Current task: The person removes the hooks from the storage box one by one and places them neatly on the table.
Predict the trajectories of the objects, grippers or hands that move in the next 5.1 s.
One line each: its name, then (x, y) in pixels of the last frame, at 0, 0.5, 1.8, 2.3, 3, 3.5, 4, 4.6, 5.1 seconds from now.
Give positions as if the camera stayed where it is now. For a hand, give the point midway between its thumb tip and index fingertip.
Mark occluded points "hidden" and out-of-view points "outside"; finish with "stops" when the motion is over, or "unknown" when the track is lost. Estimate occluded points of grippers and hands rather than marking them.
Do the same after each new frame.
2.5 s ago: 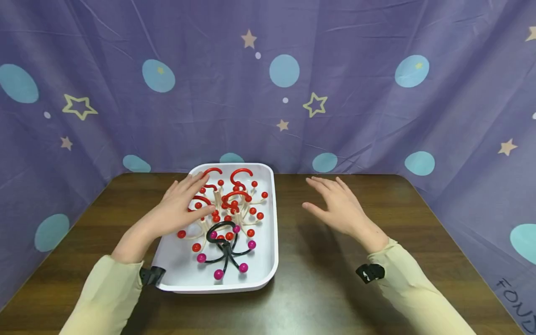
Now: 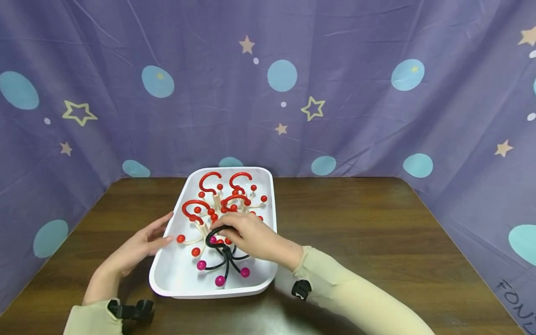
black multi-prong hook with pink balls: (227, 252) (231, 242) (275, 212) (286, 203) (296, 197) (301, 194) stops
right hand: (209, 231) (216, 219) (266, 184) (279, 176) (291, 171) (296, 168) stops

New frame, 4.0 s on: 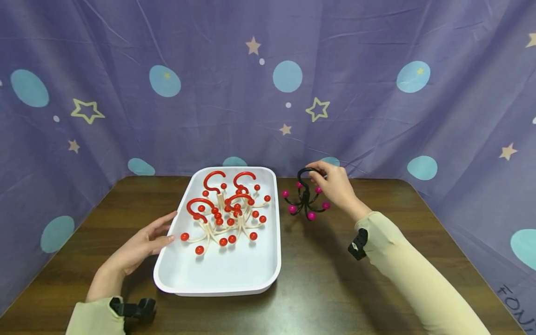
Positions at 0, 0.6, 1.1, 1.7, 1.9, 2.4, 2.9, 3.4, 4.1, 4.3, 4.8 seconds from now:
right hand: (301, 169) (302, 169) (303, 171) (303, 171) (303, 171) (302, 172) (296, 168) (278, 171) (249, 186) (242, 190) (233, 195)

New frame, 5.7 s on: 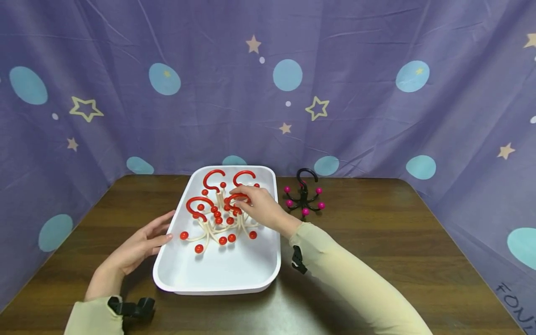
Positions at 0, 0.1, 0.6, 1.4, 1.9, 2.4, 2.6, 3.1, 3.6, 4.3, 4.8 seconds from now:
red and cream multi-prong hook: (240, 218) (240, 218) (242, 218) (241, 217) (241, 217) (244, 212) (246, 211) (260, 209) (277, 204) (313, 203) (333, 200)
right hand: (226, 198) (226, 198) (225, 200) (227, 196) (224, 196) (230, 189) (233, 187) (248, 183) (268, 178) (304, 177) (328, 176)

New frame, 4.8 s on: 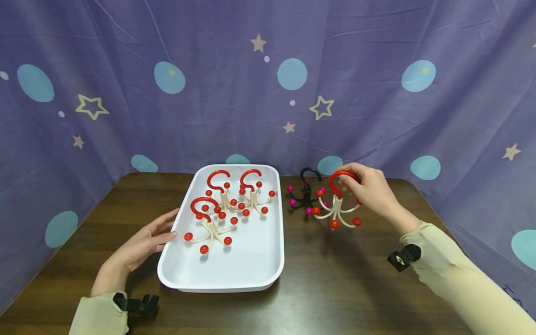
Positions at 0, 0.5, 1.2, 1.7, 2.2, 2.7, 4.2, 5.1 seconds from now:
red and cream multi-prong hook: (337, 200) (345, 195) (346, 190) (346, 187) (346, 190) stops
right hand: (332, 176) (342, 170) (344, 164) (345, 162) (342, 166) (342, 169) (306, 151) (255, 164)

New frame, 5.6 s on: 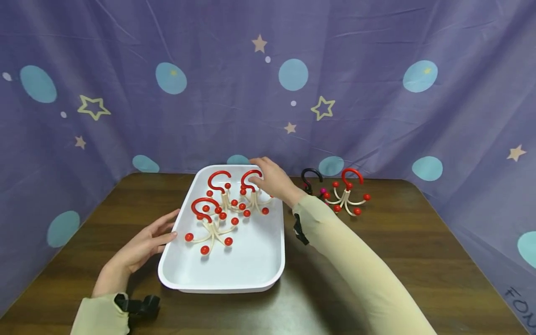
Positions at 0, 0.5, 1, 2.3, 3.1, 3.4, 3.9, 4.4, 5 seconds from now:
red and cream multi-prong hook: (254, 195) (254, 195) (254, 196) (254, 199) (259, 192) (265, 192) (283, 196) (301, 202) (312, 216)
right hand: (243, 170) (240, 177) (242, 179) (246, 177) (249, 167) (256, 167) (274, 170) (293, 175) (306, 190)

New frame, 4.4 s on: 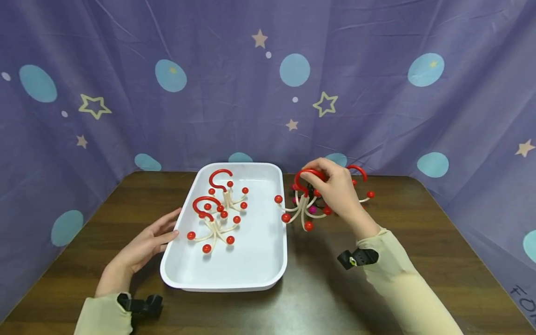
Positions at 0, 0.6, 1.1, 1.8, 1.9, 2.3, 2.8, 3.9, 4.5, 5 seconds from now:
red and cream multi-prong hook: (303, 200) (314, 214) (320, 221) stops
right hand: (295, 173) (308, 188) (311, 199) (309, 200) (309, 200) (308, 197) (308, 196) (260, 200) (238, 190) (217, 187)

